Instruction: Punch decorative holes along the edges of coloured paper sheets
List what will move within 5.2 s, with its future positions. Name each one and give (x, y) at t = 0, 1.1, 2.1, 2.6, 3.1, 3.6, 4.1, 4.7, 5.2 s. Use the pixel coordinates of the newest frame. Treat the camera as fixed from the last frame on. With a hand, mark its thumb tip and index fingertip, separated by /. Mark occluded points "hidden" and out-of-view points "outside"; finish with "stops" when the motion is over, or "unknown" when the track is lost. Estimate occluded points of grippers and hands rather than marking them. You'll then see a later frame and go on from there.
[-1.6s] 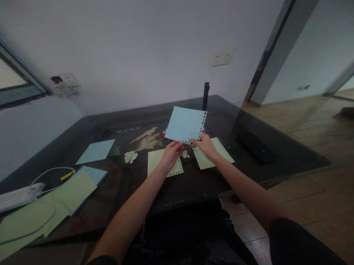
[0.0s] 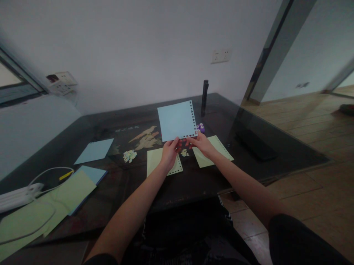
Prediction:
light blue paper sheet with punched edges: (177, 121) (185, 128) (186, 133) (187, 129) (188, 130) (187, 130) (191, 125) (190, 125) (181, 132)
left hand: (179, 138)/(179, 141) (182, 144)/(183, 139) (182, 144)/(182, 144) (181, 144)/(182, 145) (182, 143)/(183, 144) (182, 143)/(183, 144) (184, 148)/(185, 149) (183, 152)/(183, 151) (169, 132)/(172, 134)
right hand: (187, 138)/(186, 137) (184, 140)/(186, 143) (184, 143)/(184, 142) (183, 142)/(185, 142) (183, 141)/(186, 142) (184, 140)/(186, 143) (195, 130)/(196, 131) (195, 129)/(196, 130) (190, 135)/(190, 133)

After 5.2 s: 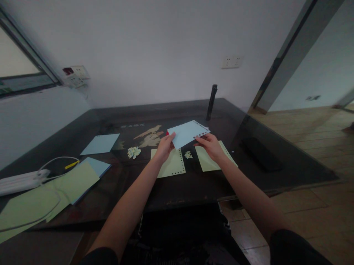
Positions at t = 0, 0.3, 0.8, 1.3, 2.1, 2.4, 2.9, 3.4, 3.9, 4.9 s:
light blue paper sheet with punched edges: (188, 133) (178, 132) (185, 134) (198, 129) (215, 153) (215, 155) (215, 155) (214, 156) (207, 157) (207, 157)
left hand: (175, 132)/(178, 135) (174, 133)/(174, 132) (179, 137)/(177, 134) (180, 135)/(180, 133) (198, 158)/(200, 147) (199, 159)/(201, 148) (199, 161)/(202, 149) (198, 164)/(204, 148) (167, 145)/(172, 143) (165, 158)/(163, 147)
right hand: (196, 137)/(196, 136) (195, 139)/(194, 137) (198, 138)/(198, 136) (213, 128)/(214, 127) (226, 149)/(227, 146) (225, 149)/(227, 147) (227, 151)/(226, 146) (228, 151)/(223, 146) (202, 142)/(197, 140) (176, 155)/(175, 145)

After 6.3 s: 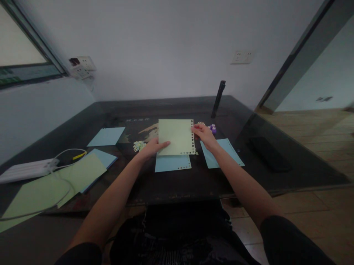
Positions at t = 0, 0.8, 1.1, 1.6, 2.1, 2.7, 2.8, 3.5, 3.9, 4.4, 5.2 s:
light green paper sheet with punched edges: (176, 137) (173, 132) (173, 133) (174, 134) (174, 133) (171, 132) (168, 129) (154, 123) (155, 122) (157, 124) (172, 129)
small red craft punch: (184, 128) (184, 128) (184, 128) (184, 128) (184, 128) (184, 128) (184, 128) (184, 128) (184, 129) (185, 130) (195, 142)
left hand: (169, 144)/(170, 144) (170, 145)/(170, 143) (171, 147)/(171, 142) (170, 147)/(170, 141) (170, 147)/(170, 143) (167, 144)/(166, 139) (165, 142)/(164, 137) (163, 135)/(162, 133) (164, 136)/(163, 133) (165, 137)/(164, 133) (177, 145)/(177, 142)
right hand: (191, 128)/(192, 129) (186, 135)/(186, 135) (186, 137)/(186, 136) (186, 138)/(186, 137) (185, 138)/(185, 136) (187, 134)/(187, 137) (187, 133)/(188, 137) (187, 130)/(185, 128) (185, 131)/(182, 126) (185, 133)/(185, 129) (196, 142)/(194, 139)

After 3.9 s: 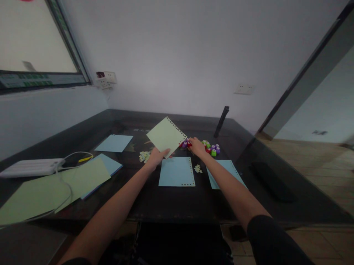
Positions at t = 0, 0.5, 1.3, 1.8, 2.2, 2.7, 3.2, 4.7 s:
light green paper sheet with punched edges: (166, 136) (168, 138) (181, 145) (183, 145) (184, 145) (183, 145) (184, 144) (187, 147)
small red craft punch: (189, 145) (190, 146) (201, 160) stops
left hand: (171, 150)/(170, 147) (172, 151)/(171, 147) (183, 160)/(182, 157) (186, 161)/(185, 155) (186, 161)/(186, 157) (186, 161)/(184, 154) (186, 161)/(186, 157) (188, 164)/(189, 159)
right hand: (190, 147)/(188, 142) (190, 149)/(190, 145) (202, 160)/(200, 157) (200, 162)/(199, 158) stops

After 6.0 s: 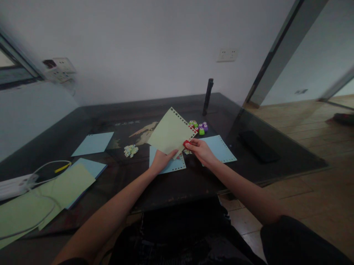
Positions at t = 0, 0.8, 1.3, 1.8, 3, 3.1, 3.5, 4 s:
small red craft punch: (186, 144) (187, 144) (186, 143) (186, 144) (192, 141) stops
right hand: (185, 145)/(185, 143) (185, 145)/(187, 143) (185, 145)/(187, 141) (184, 146)/(184, 141) (193, 135)/(190, 140) stops

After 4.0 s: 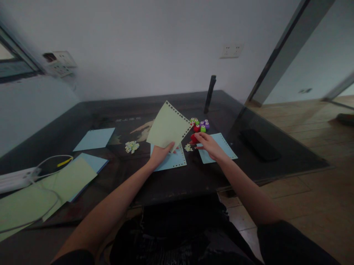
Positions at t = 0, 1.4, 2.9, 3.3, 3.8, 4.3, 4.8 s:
light green paper sheet with punched edges: (169, 127) (163, 125) (174, 131) (180, 134) (188, 131) (215, 144) (215, 148)
small red craft punch: (195, 138) (195, 137) (203, 126) (210, 125) stops
left hand: (174, 143)/(175, 144) (167, 140)/(165, 146) (171, 143)/(169, 141) (170, 141)/(169, 139) (174, 135)/(167, 132) (201, 147)/(199, 144) (201, 151)/(200, 148)
right hand: (195, 133)/(193, 137) (193, 139)/(193, 132) (200, 127)/(198, 127) (195, 133)/(196, 133) (201, 131)/(203, 131) (224, 141)/(225, 136) (225, 145)/(224, 139)

